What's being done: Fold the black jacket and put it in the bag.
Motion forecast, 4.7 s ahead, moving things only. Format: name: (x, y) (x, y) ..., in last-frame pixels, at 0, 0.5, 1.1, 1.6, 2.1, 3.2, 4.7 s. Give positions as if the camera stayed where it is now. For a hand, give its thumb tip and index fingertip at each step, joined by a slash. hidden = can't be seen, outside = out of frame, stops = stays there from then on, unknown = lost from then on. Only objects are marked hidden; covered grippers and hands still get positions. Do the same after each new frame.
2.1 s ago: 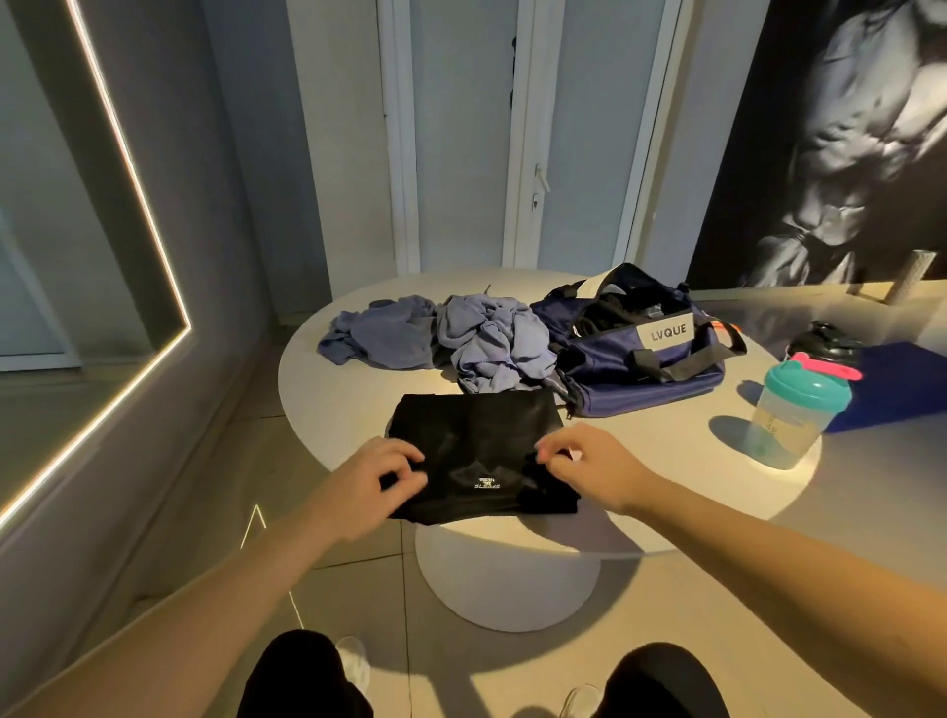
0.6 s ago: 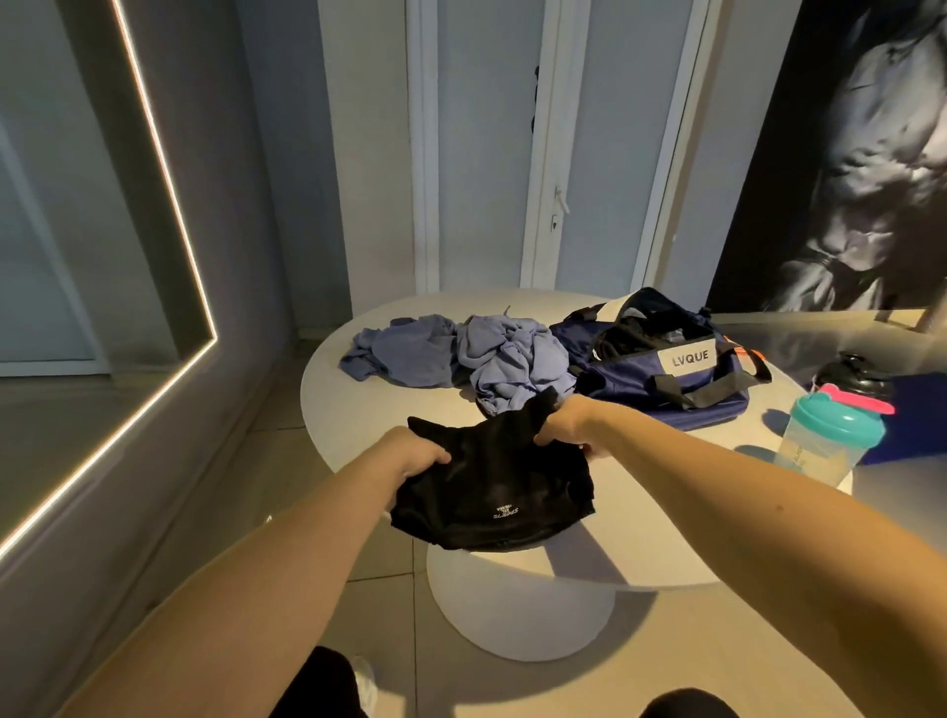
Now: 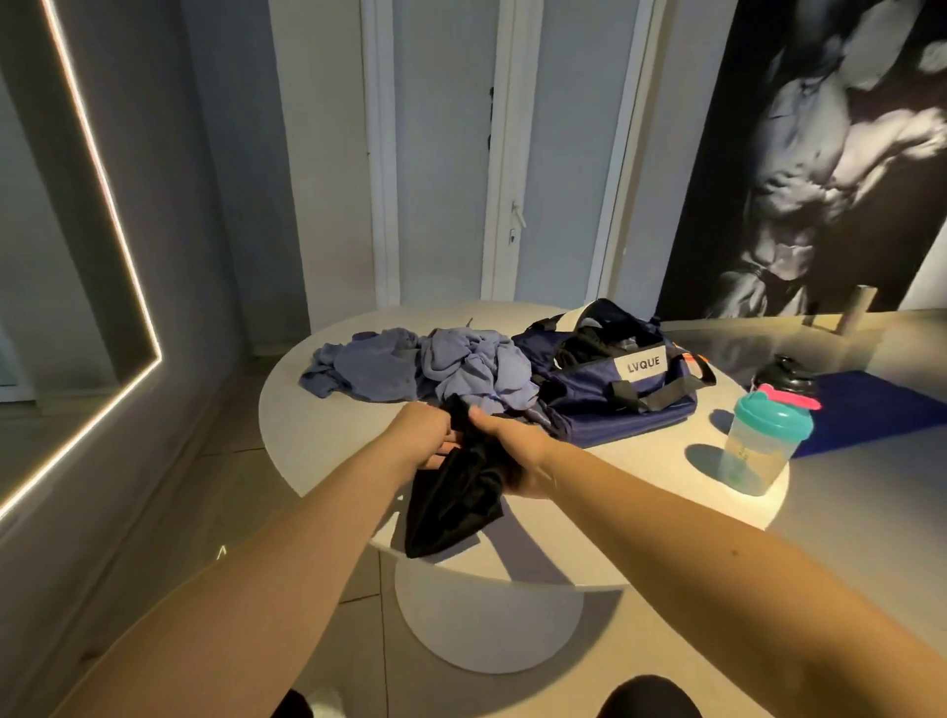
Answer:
black jacket: (456, 486) (591, 386) (629, 309) (618, 309) (616, 322) (579, 331) (563, 340)
navy duffel bag: (610, 378) (610, 378) (611, 385) (610, 389) (604, 399) (602, 387) (604, 370)
left hand: (444, 431)/(457, 422) (556, 340)/(564, 343) (598, 363)/(590, 365) (620, 355)/(619, 358) (575, 344)/(566, 324) (563, 304)/(560, 306) (571, 354)/(567, 356)
right hand: (465, 411)/(451, 436) (601, 384)/(593, 380) (649, 296)/(646, 294) (624, 291)/(626, 288) (634, 311)/(630, 307) (594, 352)/(572, 343) (573, 350)/(570, 350)

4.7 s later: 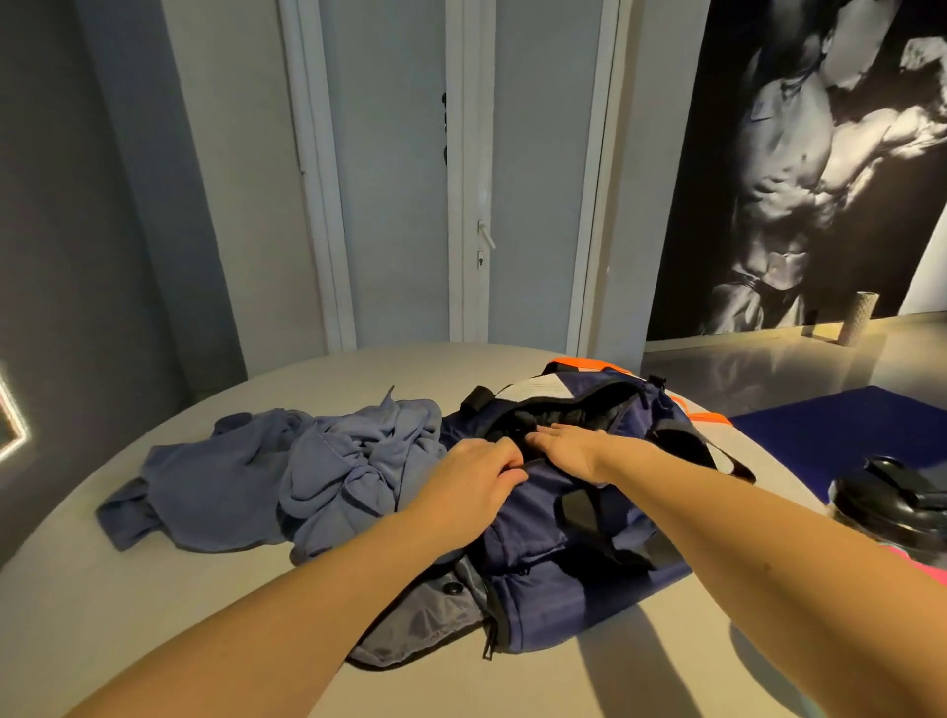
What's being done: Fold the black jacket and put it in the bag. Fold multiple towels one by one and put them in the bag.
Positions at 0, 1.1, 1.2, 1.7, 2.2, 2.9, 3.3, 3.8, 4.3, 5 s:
blue-grey towel: (219, 486) (186, 466) (192, 464) (178, 466) outside outside outside outside outside (289, 611)
left hand: (523, 467)/(517, 467) (110, 522)/(98, 502) (114, 511)/(100, 484) (94, 409)/(89, 419) outside outside outside/(30, 328) unknown
right hand: (534, 442)/(531, 435) (171, 516)/(184, 494) (180, 509)/(192, 489) (213, 442)/(233, 430) outside/(20, 270) (124, 393)/(169, 425) outside/(85, 419) outside unknown

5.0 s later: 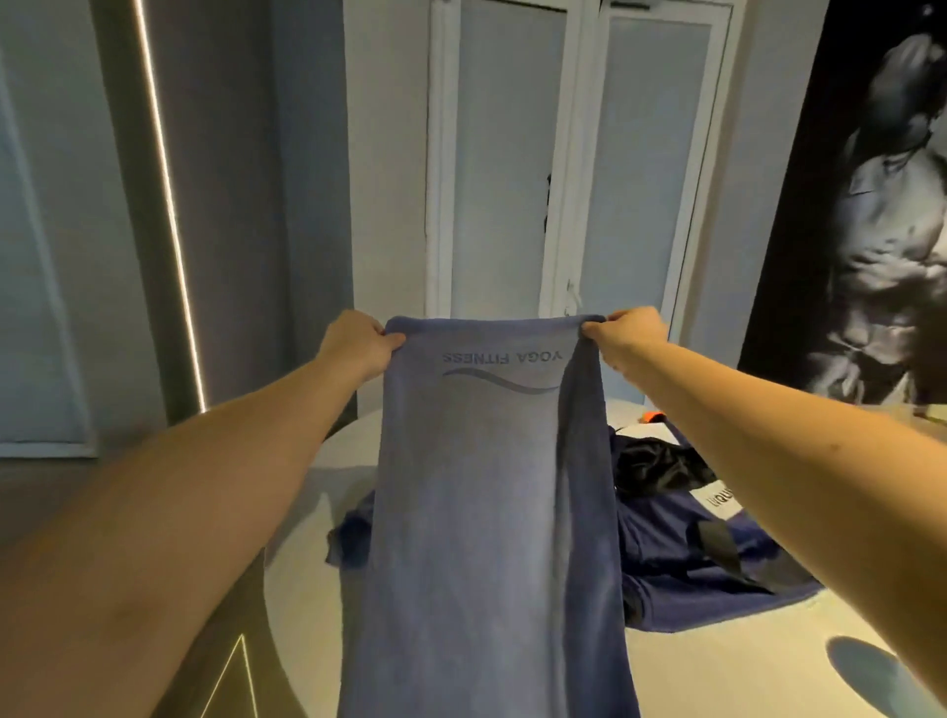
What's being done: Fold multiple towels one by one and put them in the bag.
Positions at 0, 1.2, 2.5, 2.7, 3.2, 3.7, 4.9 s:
blue-grey towel: (491, 563) outside outside outside outside (506, 661) (515, 574)
left hand: (400, 338)/(389, 362) outside outside outside outside (395, 527)/(392, 522) (421, 448)/(424, 440)
right hand: (587, 327)/(595, 340) outside outside outside outside (590, 528)/(601, 545) (629, 438)/(626, 448)

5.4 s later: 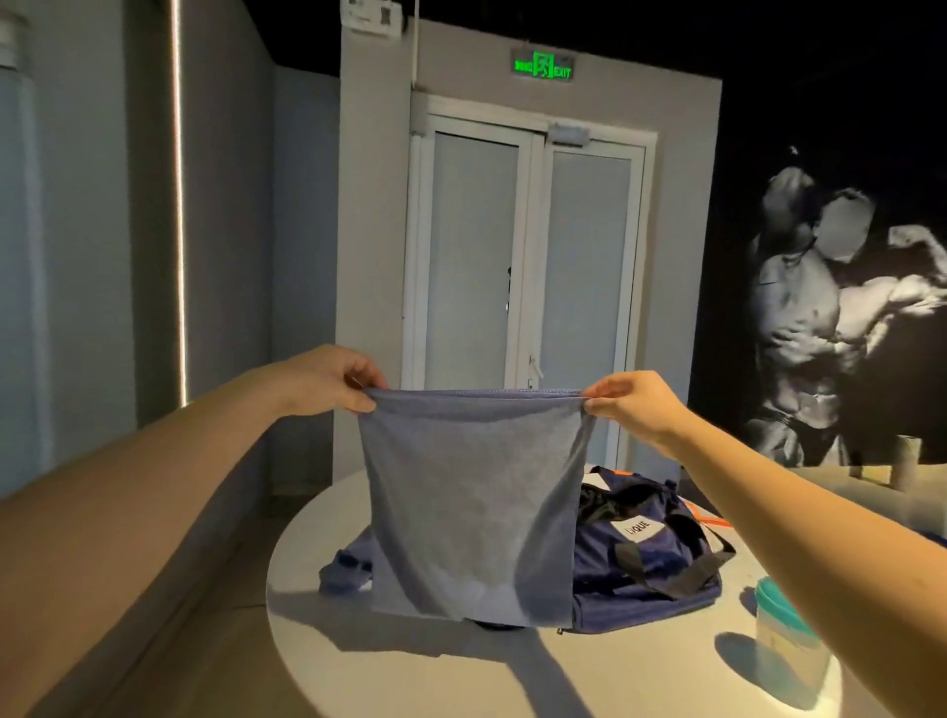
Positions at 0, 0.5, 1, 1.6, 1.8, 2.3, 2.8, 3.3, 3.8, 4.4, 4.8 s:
blue-grey towel: (473, 506) (481, 572) (482, 524) (466, 714) outside outside outside outside outside outside outside
left hand: (372, 411)/(386, 395) (387, 448)/(395, 445) (370, 556)/(376, 550) outside outside (375, 595)/(371, 584) (373, 597)/(369, 588) outside outside outside (398, 696)/(401, 711)
right hand: (587, 404)/(583, 402) (581, 434)/(576, 438) (611, 531)/(604, 532) outside outside (527, 595)/(539, 593) (539, 595)/(540, 582) outside outside outside (598, 663)/(596, 679)

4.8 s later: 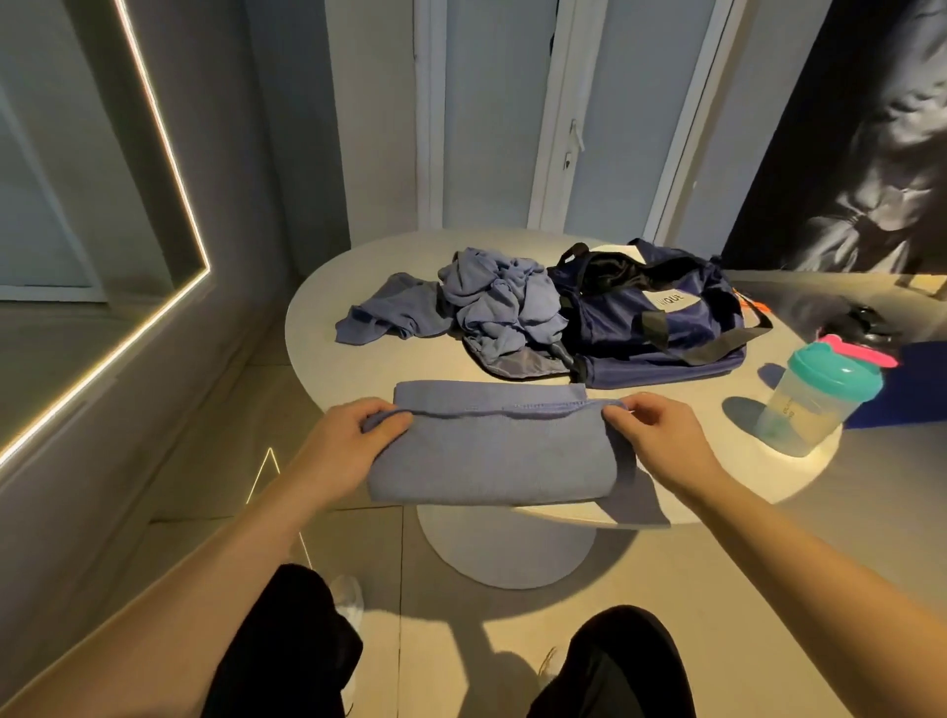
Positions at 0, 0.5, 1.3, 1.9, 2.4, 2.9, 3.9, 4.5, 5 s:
blue-grey towel: (491, 447) (493, 428) (494, 434) (502, 450) (495, 454) (460, 425) (461, 452) (487, 455) (577, 386)
left hand: (407, 417)/(411, 428) (418, 372)/(409, 379) (466, 437)/(476, 408) (497, 538)/(510, 513) (469, 506)/(477, 503) (414, 392)/(408, 395) (429, 470)/(410, 477) (465, 435)/(439, 451) (580, 377)/(566, 366)
right hand: (608, 404)/(603, 417) (577, 380)/(582, 395) (533, 428)/(550, 418) (579, 483)/(581, 466) (562, 539)/(551, 501) (497, 374)/(519, 393) (454, 445)/(476, 426) (518, 460)/(536, 458) (581, 374)/(581, 372)

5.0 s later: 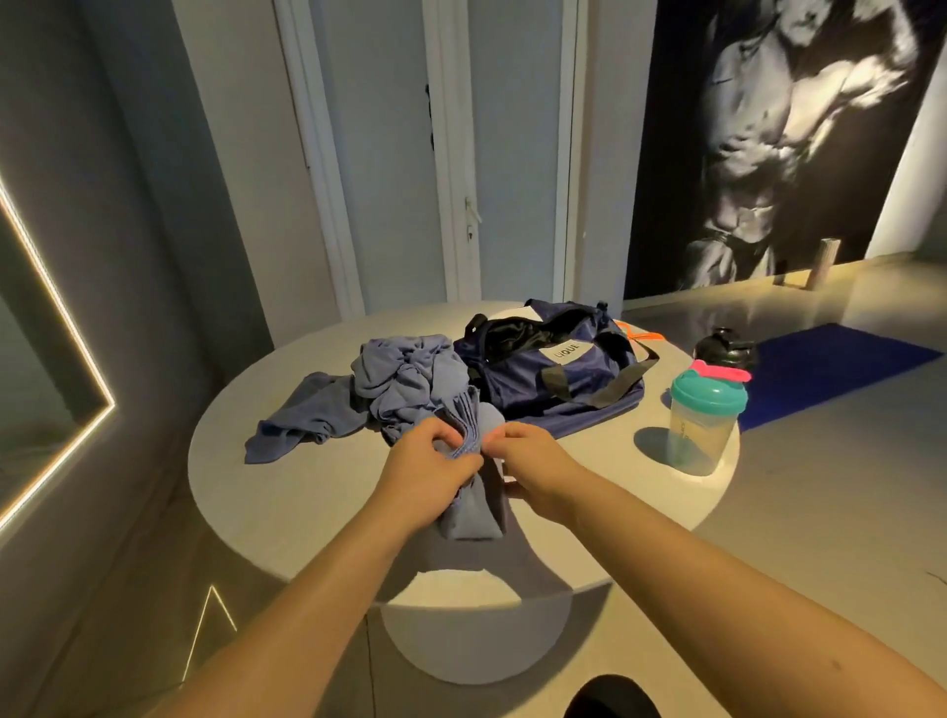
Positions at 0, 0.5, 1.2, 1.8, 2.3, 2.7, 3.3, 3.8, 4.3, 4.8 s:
blue-grey towel: (471, 471) (536, 364) (516, 293) (520, 307) (509, 324) (518, 332) (505, 326) stops
blue-grey towel: (311, 413) (311, 413) (311, 413) (311, 413) (311, 413) (311, 413) (311, 413) (311, 413) (311, 413) (330, 397)
navy duffel bag: (555, 367) (555, 367) (544, 386) (547, 398) (544, 393) (546, 394) (536, 385) (534, 356) stops
left hand: (478, 457)/(463, 449) (490, 338)/(505, 333) (533, 341)/(536, 338) (493, 316)/(488, 317) (500, 318)/(494, 311) (532, 368)/(510, 371) (498, 353)/(493, 344) (402, 407)/(385, 378) (422, 402)/(407, 369) (325, 420)/(318, 415)
right hand: (480, 453)/(480, 451) (528, 367)/(538, 373) (518, 292)/(527, 301) (532, 327)/(535, 333) (504, 351)/(524, 356) (549, 346)/(548, 348) (519, 335)/(518, 336) (439, 426)/(440, 377) (477, 413)/(474, 370) (367, 419)/(359, 395)

